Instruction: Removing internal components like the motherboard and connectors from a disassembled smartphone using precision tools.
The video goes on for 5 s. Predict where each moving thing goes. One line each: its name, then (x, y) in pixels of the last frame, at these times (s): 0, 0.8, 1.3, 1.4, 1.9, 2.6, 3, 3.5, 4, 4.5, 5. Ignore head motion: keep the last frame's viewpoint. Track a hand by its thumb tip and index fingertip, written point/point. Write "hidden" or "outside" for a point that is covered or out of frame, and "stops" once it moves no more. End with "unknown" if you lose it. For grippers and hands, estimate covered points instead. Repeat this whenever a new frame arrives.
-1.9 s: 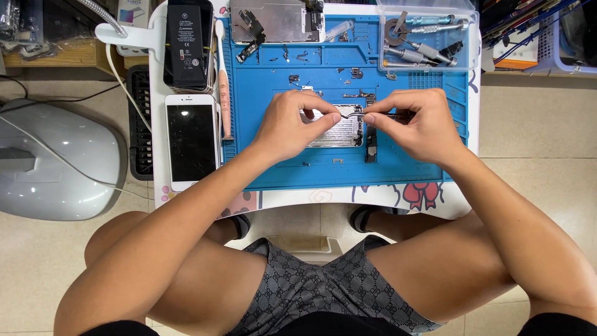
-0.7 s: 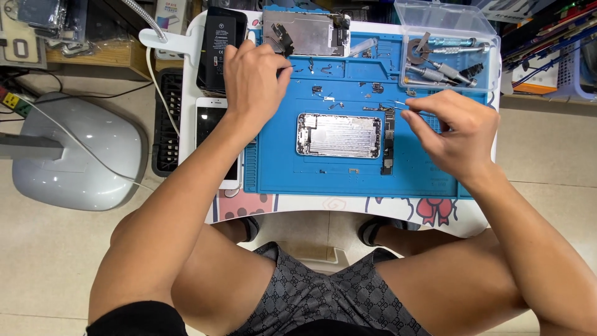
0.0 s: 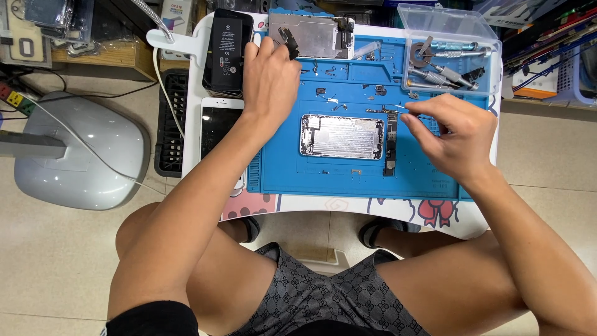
silver phone rear housing: (341, 137) (348, 136) (342, 136) (343, 136) (342, 138) (347, 126) (347, 119) (359, 121) stops
metal tweezers: (426, 114) (450, 137) (432, 136) hidden hidden hidden hidden hidden (444, 148) (444, 148) hidden
silver precision screwdriver: (451, 75) (451, 75) (451, 75) (451, 75) (451, 75) (451, 75) (451, 75) (451, 75) (450, 72) (483, 72) (398, 117)
left hand: (290, 66)/(291, 77) (329, 153)/(324, 139) (329, 155)/(329, 130) (329, 157)/(330, 128) (324, 152)/(337, 123) (328, 131)/(333, 117) (326, 121)/(332, 110) (344, 125)/(350, 111) (358, 124)/(347, 119) (351, 120)/(350, 111) (347, 125)/(352, 111)
right hand: (404, 111)/(407, 108) (449, 138)/(450, 134) (433, 139)/(442, 132) (423, 128)/(438, 124) (377, 124)/(376, 120) (386, 113)/(382, 116) (384, 109)/(382, 111) (404, 94)/(397, 89) (448, 71)/(451, 65) (464, 73)/(471, 64) (387, 115)/(390, 109)

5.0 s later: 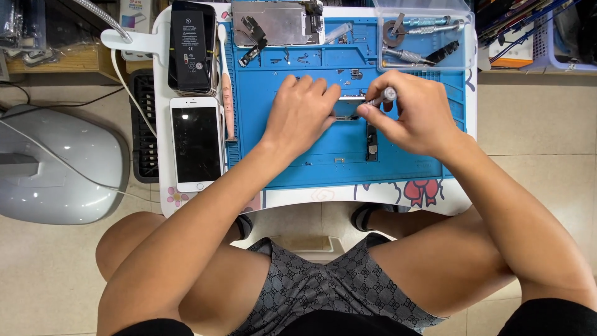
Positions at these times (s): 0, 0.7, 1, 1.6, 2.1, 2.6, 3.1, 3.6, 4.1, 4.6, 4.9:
right hand: (365, 101)/(368, 94) (355, 99)/(359, 100) (355, 99)/(361, 102) (355, 100)/(360, 102) (352, 90)/(368, 97) (360, 100)/(349, 90) (355, 99)/(351, 88) (357, 97)/(348, 87) (357, 98)/(350, 88) (354, 93)/(352, 86) (361, 95)/(352, 87)

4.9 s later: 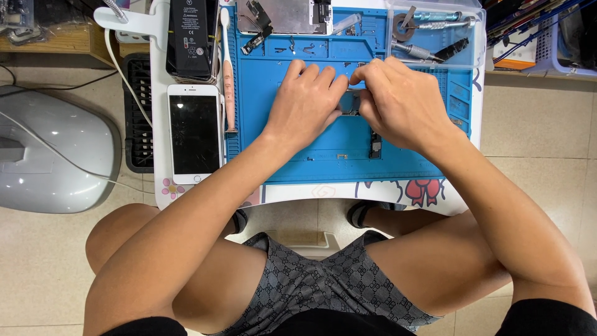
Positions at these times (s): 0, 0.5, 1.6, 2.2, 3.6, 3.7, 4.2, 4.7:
metal tweezers: hidden hidden hidden hidden (432, 127) (432, 127) (432, 127) (422, 114)
silver precision screwdriver: hidden hidden hidden hidden (448, 40) (444, 42) (439, 45) (437, 47)
left hand: (338, 106)/(332, 89) (337, 104)/(333, 89) (335, 111)/(335, 90) (327, 109)/(334, 93) (298, 102)/(324, 98) (293, 100)/(318, 100) (291, 105)/(316, 105) (314, 115)/(318, 104)
right hand: (370, 90)/(361, 81) (373, 91)/(366, 85) (368, 105)/(361, 102) (367, 105)/(361, 103) (454, 43)/(451, 34) (452, 46)/(448, 35) (449, 53)/(447, 42) (422, 115)/(429, 112)

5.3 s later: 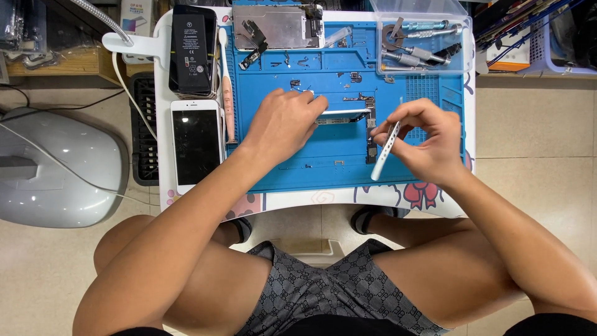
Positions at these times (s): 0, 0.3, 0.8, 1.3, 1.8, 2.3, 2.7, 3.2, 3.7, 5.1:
metal tweezers: (386, 150) (383, 155) (360, 160) (386, 143) (369, 135) (366, 132) (366, 132) (373, 131) (361, 35) (417, 62)
right hand: (373, 136)/(388, 119) (359, 141)/(354, 146) (347, 150)/(348, 150) (370, 139)/(350, 139) (350, 133)/(348, 130) (351, 134)/(352, 131) (351, 132)/(352, 130) (350, 138)/(352, 137) (340, 38)/(342, 50) (396, 62)/(395, 61)

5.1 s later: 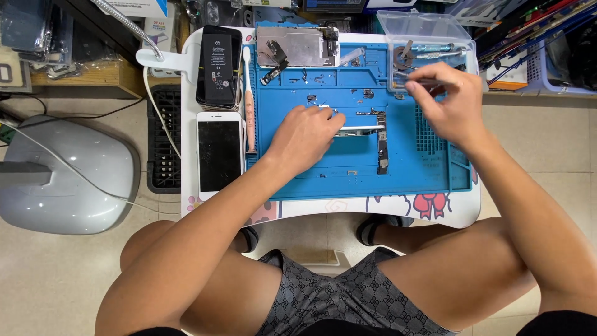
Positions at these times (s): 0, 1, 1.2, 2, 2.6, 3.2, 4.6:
metal tweezers: (429, 82) (418, 134) (418, 134) (418, 134) hidden hidden hidden
silver precision screwdriver: (433, 75) (433, 75) (432, 73) (426, 98) (368, 136) (367, 137) hidden
left hand: (326, 132)/(331, 127) (318, 122)/(324, 130) (316, 129)/(322, 133) (329, 127)/(338, 127) (335, 132)/(346, 121) (334, 129)/(347, 120) (325, 140)/(328, 124)
right hand: (409, 81)/(408, 81) (443, 74)/(439, 66) (436, 72)/(436, 66) (426, 95)/(422, 90) (359, 134)/(361, 134) (357, 133)/(359, 133) (349, 117)/(343, 112)

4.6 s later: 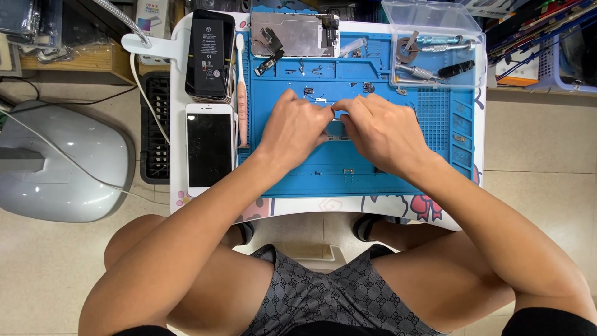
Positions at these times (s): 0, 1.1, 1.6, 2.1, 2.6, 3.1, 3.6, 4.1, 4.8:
silver precision screwdriver: hidden hidden hidden hidden hidden hidden (356, 124) (363, 123) (455, 49)
right hand: (345, 113)/(339, 108) (353, 119)/(347, 114) (351, 128)/(346, 119) (353, 120)/(349, 116) (355, 120)/(348, 118) (354, 123)/(345, 120) (349, 126)/(351, 124) (354, 125)/(354, 127) (463, 54)/(466, 43)

